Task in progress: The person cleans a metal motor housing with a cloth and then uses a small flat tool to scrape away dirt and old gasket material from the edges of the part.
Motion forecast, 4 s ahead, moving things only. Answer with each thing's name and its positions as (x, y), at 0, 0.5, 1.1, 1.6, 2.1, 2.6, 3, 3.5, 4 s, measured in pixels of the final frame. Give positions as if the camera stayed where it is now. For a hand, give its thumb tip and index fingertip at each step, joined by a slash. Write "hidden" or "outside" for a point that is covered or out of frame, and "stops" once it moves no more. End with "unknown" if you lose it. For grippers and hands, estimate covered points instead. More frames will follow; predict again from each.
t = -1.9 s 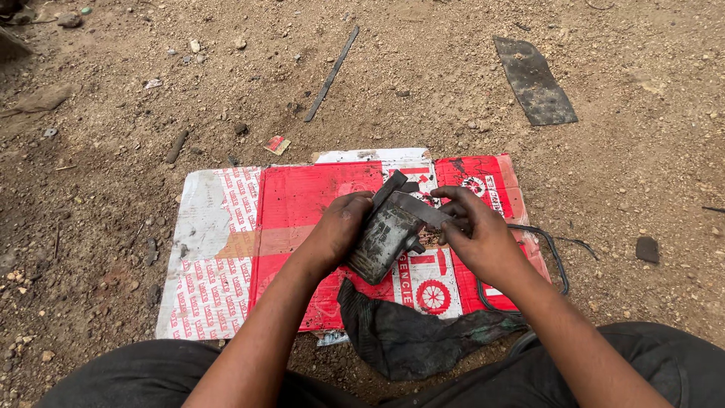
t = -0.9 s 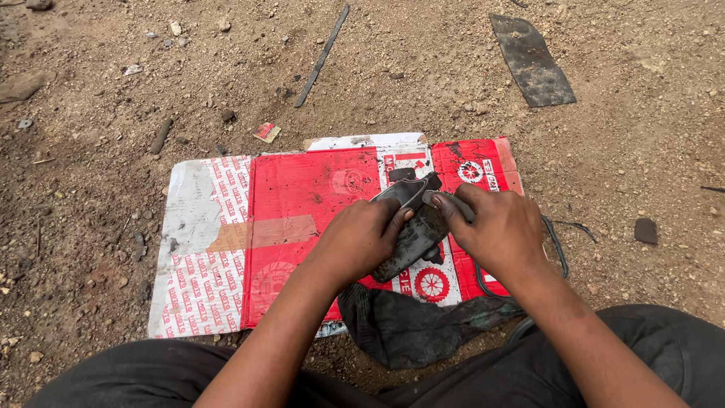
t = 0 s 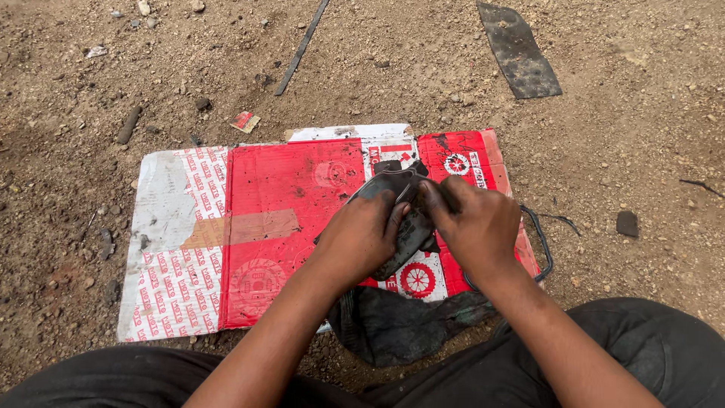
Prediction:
small flat metal scraper blade: (437, 190) (426, 205) (448, 195) (431, 197) (434, 203) (427, 203) stops
left hand: (405, 208)/(389, 209) (401, 208)/(391, 206) (388, 193)/(380, 209) (389, 195)/(371, 219) (391, 193)/(373, 218) (390, 192)/(372, 219) (398, 203)/(380, 222) (390, 194)/(372, 220) (389, 194)/(373, 219)
right hand: (421, 194)/(447, 209) (422, 201)/(439, 210) (454, 188)/(450, 180) (442, 197)/(439, 225) (434, 209)/(426, 211) (432, 208)/(428, 213) (431, 204)/(433, 211) (431, 206)/(432, 218) (433, 205)/(434, 221)

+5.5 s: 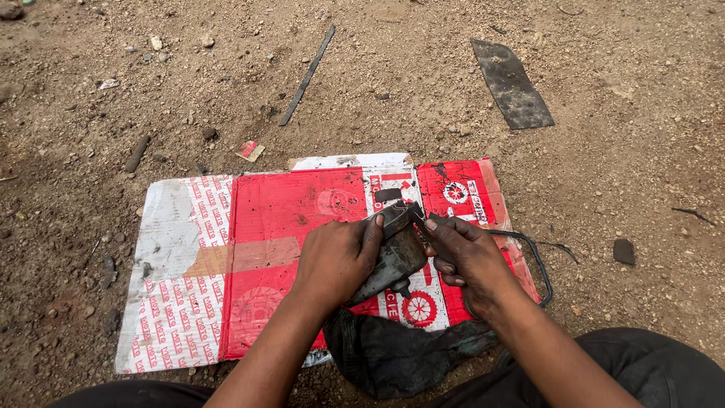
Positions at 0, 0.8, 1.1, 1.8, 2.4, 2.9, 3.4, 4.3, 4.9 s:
grimy metal motor housing: (392, 252) (392, 258) (377, 246) (367, 262) (368, 267) (375, 272) (376, 272) (373, 270) (369, 274)
small flat metal scraper blade: (425, 223) (455, 198) (465, 182) (420, 236) (429, 240) (439, 232) (441, 243) (430, 233) (435, 243)
left hand: (380, 221)/(366, 246) (384, 222)/(363, 249) (364, 202)/(348, 233) (371, 218)/(349, 241) (383, 226)/(358, 247) (404, 236)/(373, 259) (395, 229)/(364, 254) stops
right hand: (434, 226)/(435, 238) (454, 195)/(464, 205) (470, 189)/(477, 196) (417, 242)/(434, 244) (423, 249)/(441, 239) (428, 238)/(452, 236) (432, 251)/(451, 239) (415, 241)/(440, 238) (424, 250)/(446, 242)

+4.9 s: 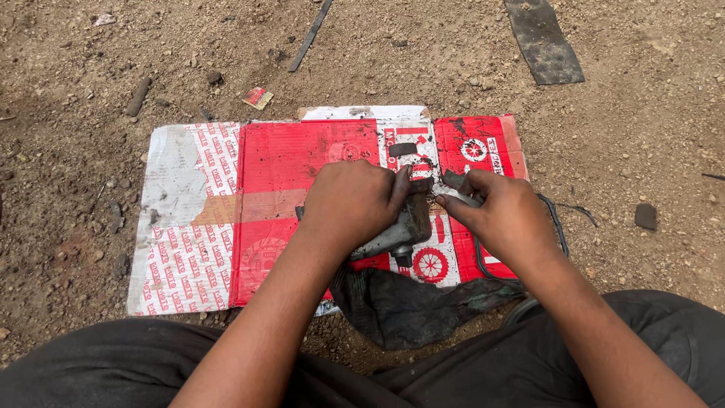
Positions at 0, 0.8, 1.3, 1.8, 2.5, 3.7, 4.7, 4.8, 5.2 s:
grimy metal motor housing: (385, 224) (385, 236) (364, 211) (353, 202) (345, 204) (339, 211) (349, 188) (348, 189) (356, 206)
small flat metal scraper blade: (455, 195) (421, 162) (443, 172) (411, 173) (394, 179) (430, 133) (427, 134) (407, 160) (404, 218)
left hand: (411, 175)/(375, 201) (421, 200)/(383, 218) (375, 160)/(348, 185) (356, 146)/(342, 157) (359, 148)/(338, 172) (355, 157)/(335, 178) (333, 115)/(325, 162) (329, 116)/(324, 163) (346, 128)/(337, 170)
right hand: (444, 202)/(467, 196) (420, 163)/(434, 177) (443, 180)/(448, 185) (429, 175)/(418, 164) (392, 175)/(392, 180) (429, 128)/(431, 144) (428, 136)/(426, 141) (416, 165)/(418, 165) (412, 173)/(412, 215)

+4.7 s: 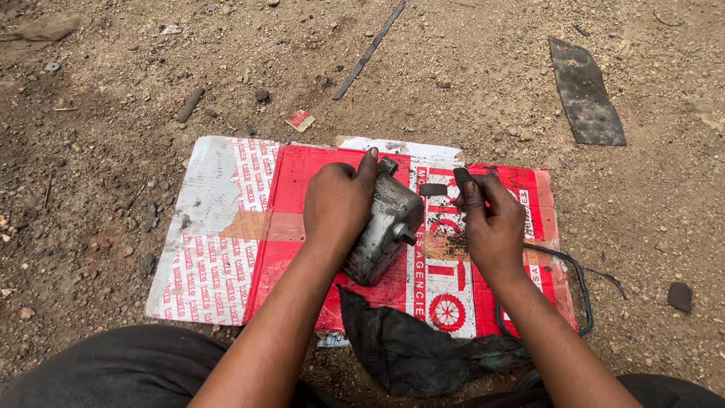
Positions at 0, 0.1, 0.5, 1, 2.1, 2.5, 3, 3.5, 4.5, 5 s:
grimy metal motor housing: (379, 224) (378, 225) (382, 241) (401, 236) (414, 210) (416, 201) (415, 205) (413, 216) (414, 236) (414, 236)
small flat metal scraper blade: (464, 181) (439, 202) (428, 260) hidden (450, 273) (450, 273) (440, 269) (453, 212) (436, 222) (438, 214)
left hand: (375, 152)/(358, 195) (370, 152)/(357, 195) (385, 165)/(368, 202) (399, 174)/(391, 202) (396, 185)/(396, 171) (399, 179)/(392, 197) (401, 185)/(402, 196) (404, 187)/(403, 196) (419, 200)/(416, 206) (420, 197)/(415, 203)
right hand: (465, 185)/(462, 188) (448, 210)/(450, 208) (443, 217)/(437, 259) (447, 219)/(446, 227) (464, 211)/(458, 203) (471, 239)/(478, 226) (454, 275)/(456, 265) (456, 220)/(462, 200) (438, 226)/(440, 229) (446, 218)/(449, 225)

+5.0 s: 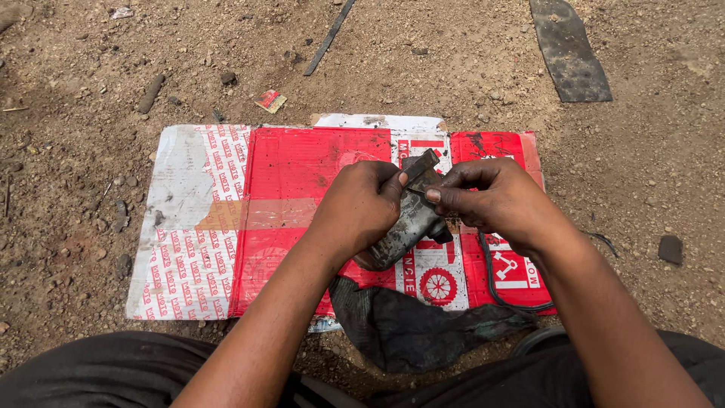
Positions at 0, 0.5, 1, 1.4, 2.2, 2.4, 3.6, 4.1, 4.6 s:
grimy metal motor housing: (402, 219) (404, 219) (416, 222) (418, 225) (411, 219) (415, 223) (411, 221) (400, 220) (398, 223)
small flat metal scraper blade: (424, 194) (422, 203) (449, 203) (449, 207) (439, 202) (441, 207) (439, 203) (428, 212) (431, 208)
left hand: (405, 177)/(401, 184) (405, 180)/(400, 184) (416, 191)/(410, 199) (413, 201)/(405, 203) (406, 188)/(396, 193) (410, 198)/(412, 185) (405, 193)/(394, 196) (404, 180)/(397, 189) (403, 178)/(397, 184)
right hand: (435, 197)/(438, 204) (435, 208)/(435, 208) (453, 212)/(468, 207) (453, 218)/(458, 209) (441, 218)/(452, 213) (442, 219)/(449, 210) (437, 215)/(443, 204) (428, 223)/(433, 210) (427, 210)/(433, 200)

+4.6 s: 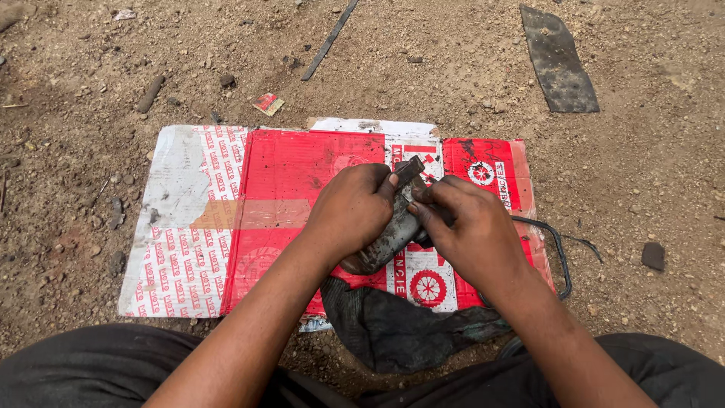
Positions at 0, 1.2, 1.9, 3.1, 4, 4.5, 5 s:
small flat metal scraper blade: (420, 205) (422, 213) (421, 220) (403, 240) (422, 215) (414, 225) (422, 210)
left hand: (395, 178)/(390, 184) (389, 182)/(379, 192) (388, 196)/(395, 190) (391, 189)/(397, 185) (401, 205)/(411, 199) (401, 205)/(411, 197) (394, 199)/(406, 192)
right hand: (418, 208)/(424, 199) (419, 226)/(432, 218) (407, 230)/(412, 214) (399, 250)/(408, 242) (429, 227)/(428, 219) (420, 232)/(418, 222) (422, 221)/(424, 219)

